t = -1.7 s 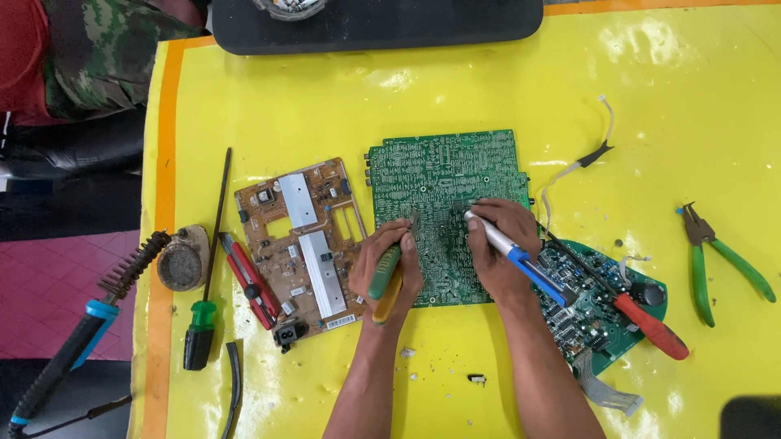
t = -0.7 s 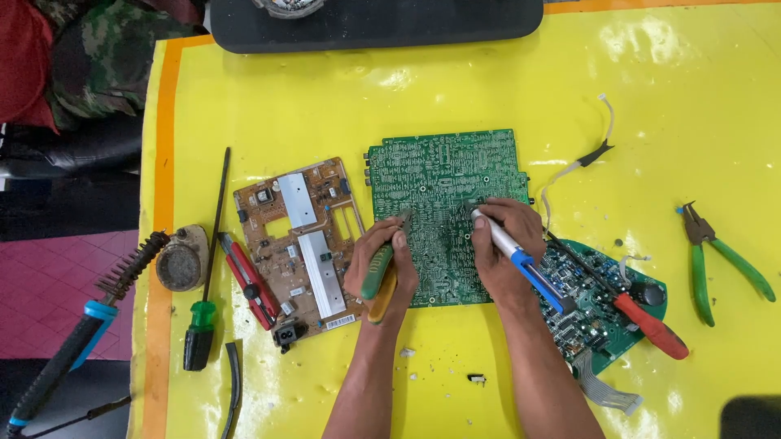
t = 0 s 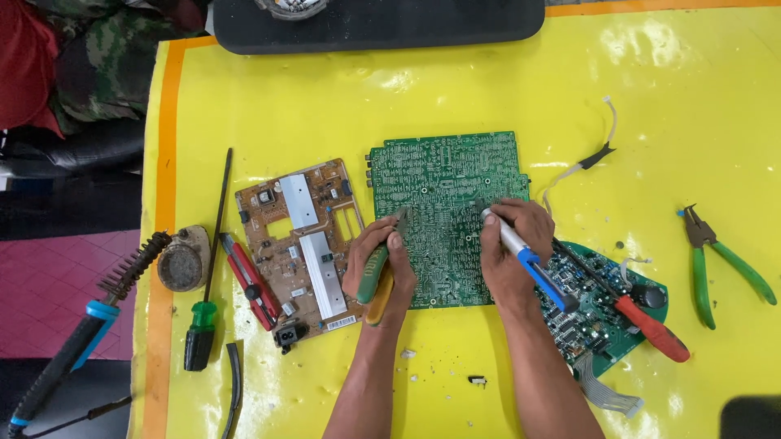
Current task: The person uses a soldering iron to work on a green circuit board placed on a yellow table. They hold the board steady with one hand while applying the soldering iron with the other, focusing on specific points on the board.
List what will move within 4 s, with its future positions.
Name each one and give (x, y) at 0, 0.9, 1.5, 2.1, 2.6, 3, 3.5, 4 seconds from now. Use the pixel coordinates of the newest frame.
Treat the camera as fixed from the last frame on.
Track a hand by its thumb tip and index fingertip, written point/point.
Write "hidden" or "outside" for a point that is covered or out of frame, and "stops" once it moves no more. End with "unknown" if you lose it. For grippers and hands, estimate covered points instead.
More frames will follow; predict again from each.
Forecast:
pliers with green and yellow handles: (379, 271) (376, 266) (377, 263) (384, 263) (391, 269) (388, 264) (405, 268) (412, 270)
blue and silver desoldering pump: (526, 256) (534, 260) (536, 256) (515, 265) (508, 262) (512, 264) (509, 259) (508, 256)
left hand: (396, 233)/(391, 231) (388, 230)/(384, 226) (393, 231)/(388, 225) (403, 232)/(398, 226) (412, 236)/(405, 230) (409, 235)/(405, 229) (434, 240)/(429, 235) (441, 240)/(437, 234)
right hand: (492, 213)/(491, 211) (501, 213)/(498, 211) (501, 213)/(497, 214) (466, 226)/(466, 225) (469, 225)/(468, 220) (459, 230)/(461, 228) (466, 221)/(469, 215) (471, 217)/(478, 205)

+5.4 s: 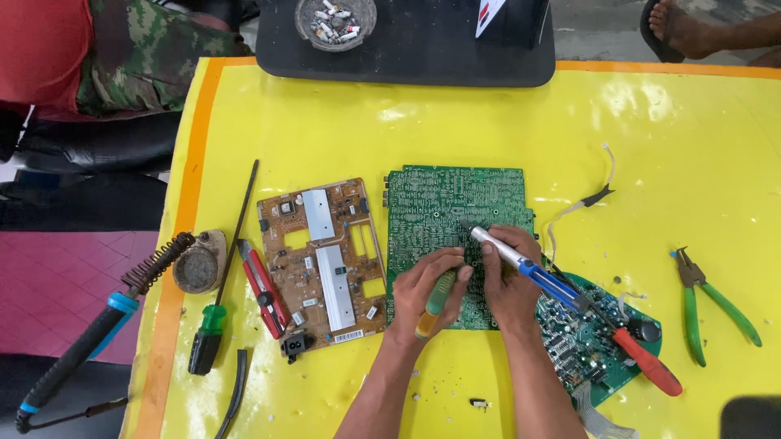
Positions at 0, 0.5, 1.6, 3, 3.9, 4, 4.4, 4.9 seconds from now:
pliers with green and yellow handles: (438, 293) (390, 271) (378, 270) (396, 273) (396, 276) (395, 276) stops
blue and silver desoldering pump: (526, 266) (542, 273) (535, 271) (536, 270) (552, 272) (555, 270) (560, 273) (579, 268)
left hand: (469, 267)/(463, 260) (408, 243)/(404, 239) (392, 249)/(392, 244) (418, 250)/(419, 249) (416, 251)/(416, 250) (415, 250)/(415, 249) (411, 248)/(409, 245) (409, 245)/(405, 242)
right hand: (490, 241)/(493, 233) (500, 249)/(493, 251) (492, 249)/(491, 254) (495, 249)/(491, 252) (510, 242)/(507, 245) (515, 241)/(513, 243) (519, 243)/(519, 244) (532, 245)/(525, 250)

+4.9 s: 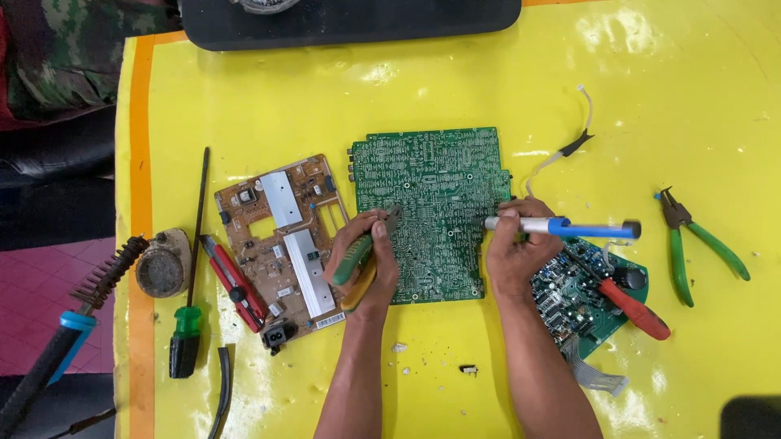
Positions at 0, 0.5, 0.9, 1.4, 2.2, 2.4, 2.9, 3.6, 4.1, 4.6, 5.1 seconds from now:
pliers with green and yellow handles: (359, 257) (356, 258) (353, 256) (354, 255) (368, 254) (367, 252) (379, 249) (388, 250) (387, 251) (396, 255) (396, 257)
blue and silver desoldering pump: (559, 226) (561, 228) (565, 229) (563, 228) (513, 235) (515, 233) (526, 231) (534, 228) (537, 229) (536, 229) (542, 233)
left hand: (376, 223)/(371, 221) (368, 224)/(366, 220) (367, 223)/(365, 219) (368, 222)/(366, 218) (390, 223)/(386, 218) (387, 223)/(385, 216) (407, 222)/(403, 216) (416, 223)/(412, 217) (420, 222)/(414, 218) (428, 228)/(422, 222) (427, 229)/(422, 221)
right hand: (508, 206)/(502, 213) (516, 201)/(506, 205) (517, 203)/(507, 207) (515, 205)/(507, 211) (465, 211)/(463, 215) (464, 219)/(464, 220) (480, 206)/(479, 206) (485, 203)/(484, 204) (486, 203)/(484, 207) (491, 204)/(489, 207) (496, 203)/(495, 202)

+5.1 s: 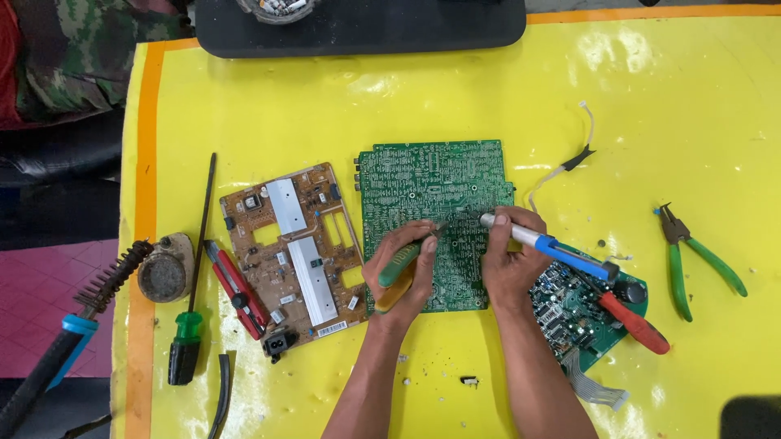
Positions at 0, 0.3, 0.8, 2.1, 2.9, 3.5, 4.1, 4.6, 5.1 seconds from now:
pliers with green and yellow handles: (400, 265) (405, 265) (412, 268) (374, 251) (356, 250) (347, 250) (341, 251) (346, 251) (366, 255)
blue and silver desoldering pump: (544, 244) (539, 245) (550, 244) (525, 246) (508, 245) (503, 250) (492, 247) (498, 246) (504, 246)
left hand: (431, 238)/(427, 230) (432, 238)/(430, 230) (439, 240)/(434, 233) (398, 227)/(396, 217) (384, 224)/(384, 217) (377, 223)/(374, 217) (371, 223)/(370, 217) (377, 221)/(373, 216) (393, 225)/(389, 218)
right hand: (500, 214)/(498, 213) (504, 209)/(501, 208) (515, 211)/(513, 211) (491, 216)/(489, 212) (462, 225)/(461, 226) (460, 226)/(459, 220) (445, 226)/(446, 217) (452, 221)/(456, 213) (467, 215)/(469, 208)

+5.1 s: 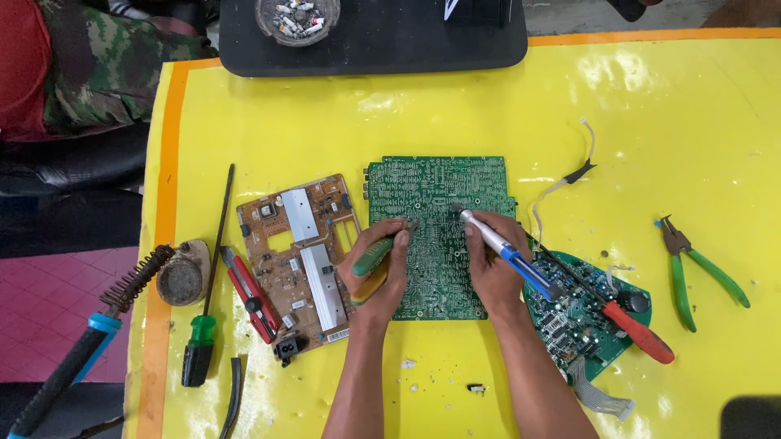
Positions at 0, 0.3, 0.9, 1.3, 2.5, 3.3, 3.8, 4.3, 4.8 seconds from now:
pliers with green and yellow handles: (376, 260) (387, 263) (397, 267) (404, 267) (379, 260) (367, 262) (350, 256) stops
blue and silver desoldering pump: (508, 254) (506, 251) (509, 256) (516, 248) (491, 259) (488, 260) stops
left hand: (401, 232)/(398, 225) (413, 235)/(410, 227) (425, 239)/(420, 231) (433, 241)/(426, 233) (399, 232)/(395, 224) (391, 233)/(388, 223) (380, 232)/(379, 222) (395, 240)/(396, 229) (390, 239)/(391, 230)
right hand: (472, 223)/(474, 216) (471, 223)/(473, 214) (473, 225)/(480, 213) (482, 223)/(482, 211) (446, 246)/(446, 236) (439, 252)/(439, 242) (439, 253)/(437, 244) (442, 256)/(442, 244) (445, 251)/(445, 244)

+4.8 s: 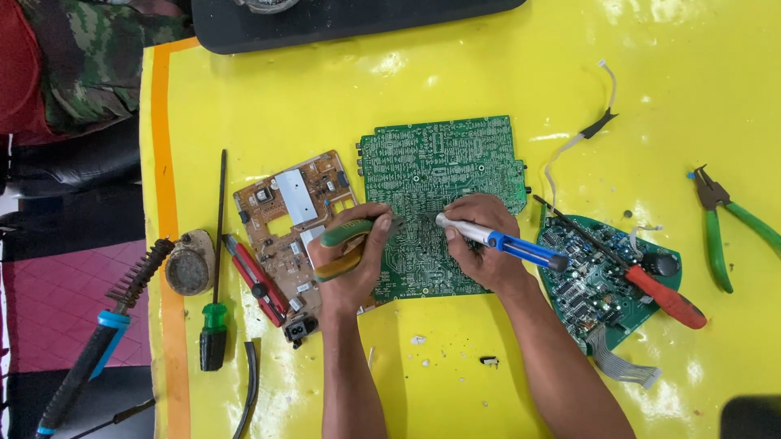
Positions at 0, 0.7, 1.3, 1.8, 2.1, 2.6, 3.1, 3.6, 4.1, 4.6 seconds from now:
pliers with green and yellow handles: (350, 240) (361, 245) (379, 244) (393, 243) (400, 244) (401, 243) (405, 242) (406, 242) (372, 243) (376, 250)
blue and silver desoldering pump: (495, 239) (500, 234) (517, 232) (521, 231) (530, 223) (546, 223) (537, 220) (529, 217) (524, 218) (514, 227)
left hand: (385, 218)/(385, 209) (399, 222)/(399, 212) (418, 229)/(415, 216) (430, 227)/(428, 212) (441, 224)/(439, 211) (440, 224)/(438, 211) (439, 221)/(437, 206) (440, 218)/(434, 204) (394, 210)/(388, 198) (392, 215)/(387, 206)
right hand: (447, 226)/(447, 218) (448, 231)/(450, 226) (469, 215)/(472, 213) (472, 215)/(473, 216) (485, 205)/(487, 204) (504, 199)/(506, 200) (495, 201)/(497, 203) (482, 196)/(488, 195) (474, 201)/(474, 198) (472, 197)/(472, 188)

